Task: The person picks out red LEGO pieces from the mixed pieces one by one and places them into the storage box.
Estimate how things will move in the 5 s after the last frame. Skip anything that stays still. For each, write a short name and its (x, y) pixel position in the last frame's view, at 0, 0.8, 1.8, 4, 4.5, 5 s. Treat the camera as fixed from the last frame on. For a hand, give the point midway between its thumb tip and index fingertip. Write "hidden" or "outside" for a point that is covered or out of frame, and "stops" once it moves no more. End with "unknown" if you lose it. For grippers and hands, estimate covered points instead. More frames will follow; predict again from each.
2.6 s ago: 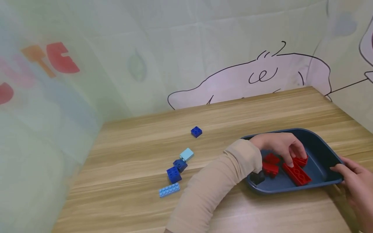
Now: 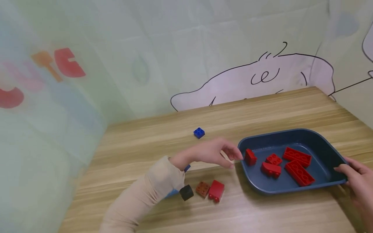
chunky square red LEGO brick: (216, 191) (216, 191) (216, 190) (217, 175) (220, 169) (229, 167)
left hand: (230, 163) (210, 175) (208, 186) (209, 173) (213, 167) (221, 164)

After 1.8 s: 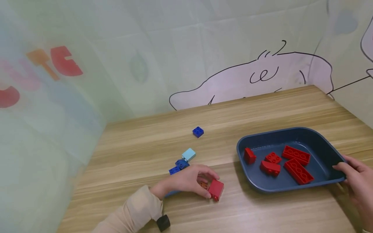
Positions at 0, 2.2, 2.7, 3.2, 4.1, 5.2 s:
chunky square red LEGO brick: (216, 190) (216, 174) (220, 168) (228, 166) (238, 165) (253, 167)
left hand: (208, 185) (209, 172) (212, 166) (221, 163) (230, 162) (244, 164)

